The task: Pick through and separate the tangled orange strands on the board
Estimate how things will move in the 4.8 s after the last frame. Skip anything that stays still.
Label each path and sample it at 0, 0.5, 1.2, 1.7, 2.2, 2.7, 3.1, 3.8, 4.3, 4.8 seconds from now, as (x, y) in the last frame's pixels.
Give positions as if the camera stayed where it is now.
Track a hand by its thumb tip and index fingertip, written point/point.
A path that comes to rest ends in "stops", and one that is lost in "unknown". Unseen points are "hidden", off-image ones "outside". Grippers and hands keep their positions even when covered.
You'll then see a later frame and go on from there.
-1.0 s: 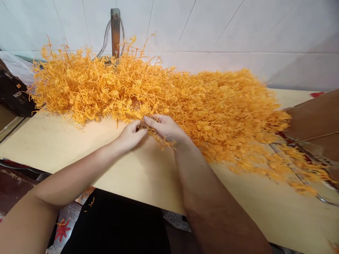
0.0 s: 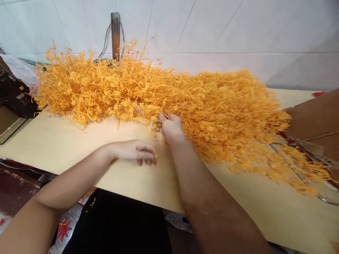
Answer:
small bunch of orange strands: (157, 126) (147, 132) (148, 138) (155, 130) (148, 132) (146, 128) (148, 132) (150, 133) stops
left hand: (149, 156)/(151, 157) (146, 123)/(142, 128) (144, 124)/(135, 133) (141, 121)/(137, 125) (145, 121)/(146, 126) (140, 119)/(138, 124) (142, 122)/(141, 126) (142, 135)/(146, 136) (152, 132)/(147, 137) (150, 160)/(140, 164)
right hand: (152, 113)/(155, 117) (145, 119)/(147, 120) (140, 120)/(138, 132) (162, 102)/(157, 117) (145, 115)/(143, 117) (146, 111)/(148, 115) (146, 111)/(149, 117) (151, 106)/(151, 115) (151, 105)/(151, 115) (145, 115)/(155, 124)

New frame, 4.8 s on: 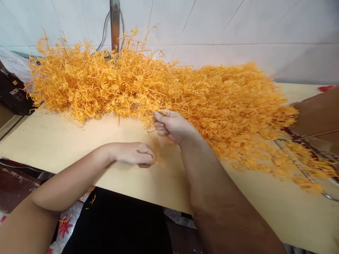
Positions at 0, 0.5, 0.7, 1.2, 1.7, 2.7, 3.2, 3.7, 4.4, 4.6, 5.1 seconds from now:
small bunch of orange strands: (154, 127) (151, 132) (151, 133) (151, 131) (149, 132) (151, 133) (145, 134) (149, 135) (147, 131) (145, 132) (148, 131)
small orange sprig: hidden hidden hidden hidden (128, 137) (137, 139) (132, 146) stops
left hand: (153, 158)/(143, 162) (139, 119)/(137, 125) (143, 115)/(137, 126) (139, 122)/(135, 126) (149, 124)/(143, 130) (143, 124)/(142, 124) (135, 116)/(134, 118) unknown
right hand: (147, 111)/(158, 119) (143, 115)/(147, 126) (139, 118)/(143, 128) (138, 116)/(145, 124) (145, 106)/(147, 118) (141, 123)/(146, 122) (136, 129)/(143, 130) (141, 133)/(153, 133) (138, 127)/(140, 125) (138, 121)/(141, 123) (146, 122)/(149, 119)

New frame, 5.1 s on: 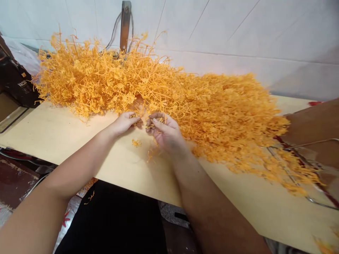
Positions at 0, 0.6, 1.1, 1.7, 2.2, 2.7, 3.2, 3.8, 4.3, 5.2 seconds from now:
small bunch of orange strands: (154, 129) (170, 130) (172, 131) (174, 133) (168, 131) (167, 130) (158, 126) (157, 132) (160, 129) (158, 129)
small orange sprig: (136, 143) (137, 137) (193, 117) hidden hidden hidden hidden hidden hidden hidden
left hand: (140, 118)/(141, 118) (141, 152)/(138, 140) (206, 127)/(196, 129) (176, 91)/(170, 108) (148, 118)/(148, 115) (145, 115)/(145, 112) (146, 121)/(148, 118) (139, 114)/(139, 115) (138, 117)/(143, 116) (161, 121)/(154, 128)
right hand: (153, 121)/(155, 118) (183, 104)/(179, 112) unknown

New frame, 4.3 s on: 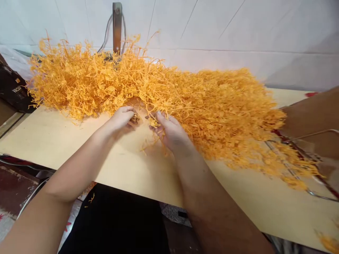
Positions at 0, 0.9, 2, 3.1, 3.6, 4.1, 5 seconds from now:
small bunch of orange strands: (154, 129) (153, 129) (157, 130) (158, 137) (158, 128) (161, 137) (162, 151)
left hand: (133, 119)/(138, 118) (155, 121)/(149, 128) (147, 128)/(151, 131) (154, 148)/(156, 145) (150, 126)/(145, 131) unknown
right hand: (155, 111)/(152, 117) (155, 110)/(150, 118) (174, 100)/(154, 115) (152, 116)/(156, 131) (156, 115)/(158, 112) (159, 114)/(165, 119) (136, 136)/(131, 130)

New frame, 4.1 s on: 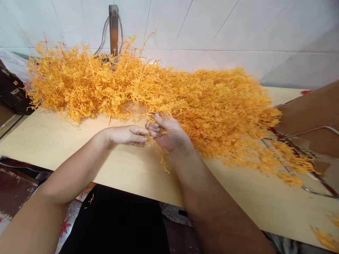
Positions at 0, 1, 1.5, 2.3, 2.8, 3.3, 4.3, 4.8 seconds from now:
small bunch of orange strands: (158, 137) (159, 151) (143, 128) (146, 132) stops
right hand: (155, 114)/(161, 119) (134, 135)/(129, 130) (133, 131)/(140, 133) (145, 115)/(141, 116) (147, 116)/(146, 113) (133, 126)/(141, 127) (140, 120)/(141, 123) (140, 121)/(142, 124)

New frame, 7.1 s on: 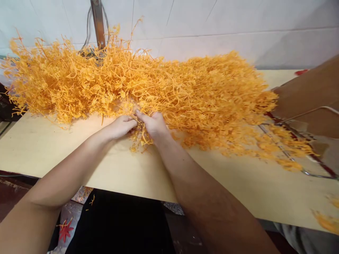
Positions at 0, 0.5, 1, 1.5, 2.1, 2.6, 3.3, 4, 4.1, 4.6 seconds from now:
small bunch of orange strands: (141, 132) (141, 132) (143, 129) (144, 129) (141, 137) (151, 139) (159, 131) (155, 127) (151, 129) (146, 130)
left hand: (136, 126)/(134, 129) (138, 127)/(135, 130) (126, 113)/(127, 118) (124, 123)/(131, 120) (138, 113)/(131, 122) (140, 117)/(133, 126) (126, 122)/(129, 118) (134, 111)/(127, 117) (130, 107)/(124, 114) (136, 111)/(131, 118)
right hand: (134, 112)/(134, 111) (135, 115)/(134, 112) (138, 110)/(139, 110) (141, 107)/(137, 119) (128, 122)/(127, 122) (137, 121)/(143, 128) (151, 97)/(158, 115) (147, 107)/(145, 116) (139, 117)/(141, 120) (131, 117)/(131, 118)

